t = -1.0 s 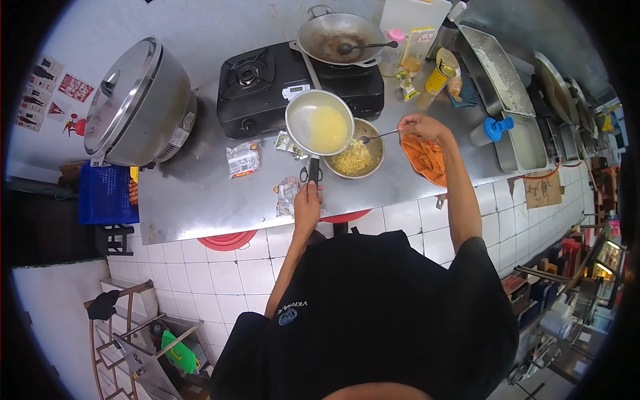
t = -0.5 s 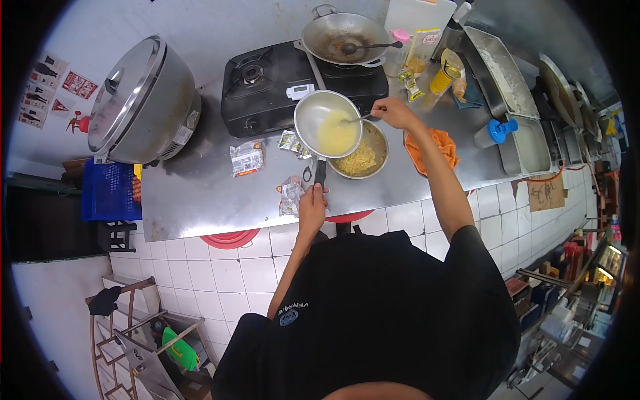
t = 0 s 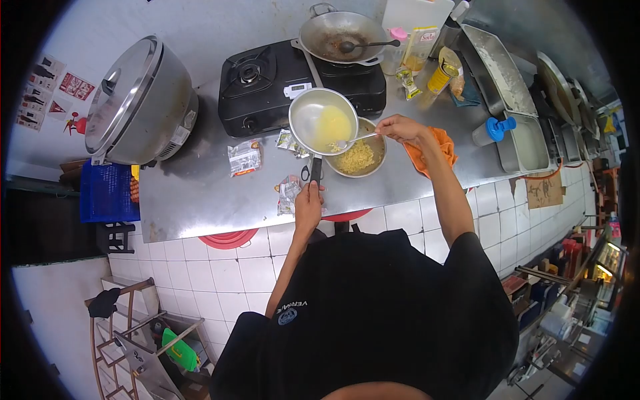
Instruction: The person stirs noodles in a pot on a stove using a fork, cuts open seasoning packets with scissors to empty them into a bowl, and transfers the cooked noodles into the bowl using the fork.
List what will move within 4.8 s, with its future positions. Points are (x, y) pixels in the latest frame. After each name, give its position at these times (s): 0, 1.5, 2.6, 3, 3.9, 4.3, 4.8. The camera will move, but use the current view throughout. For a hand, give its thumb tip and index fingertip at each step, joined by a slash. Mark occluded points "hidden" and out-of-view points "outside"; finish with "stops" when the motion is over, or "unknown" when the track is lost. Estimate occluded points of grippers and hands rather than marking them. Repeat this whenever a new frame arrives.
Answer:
metal fork: (364, 137) (371, 137) (358, 135) (383, 133) (386, 128) (361, 117) (352, 136)
right hand: (378, 134)/(377, 138) (390, 132)/(390, 137) (372, 128)/(372, 130) (400, 125)/(401, 128) (400, 121)/(400, 122) (374, 112)/(376, 112) (369, 130)/(368, 134)

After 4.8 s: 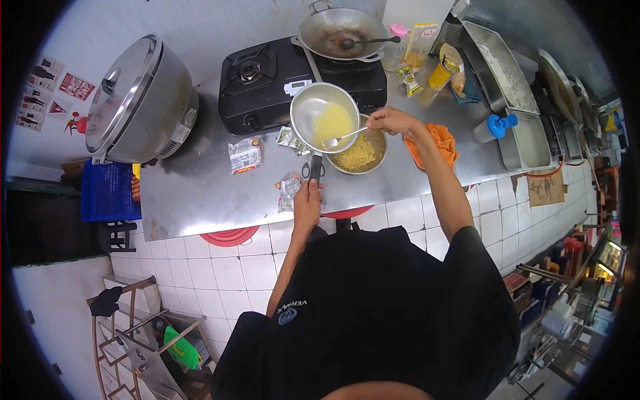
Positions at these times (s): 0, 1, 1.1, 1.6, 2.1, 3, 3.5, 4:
metal fork: (353, 133) (359, 115) (355, 125) (365, 128) (387, 110) (353, 129) (393, 122) (357, 124)
right hand: (369, 126)/(368, 131) (367, 106)/(367, 106) (366, 117)/(365, 119) (389, 122)/(387, 127) (399, 108)/(402, 107) (375, 125)/(375, 130) (405, 121)/(409, 121) (368, 120)/(368, 119)

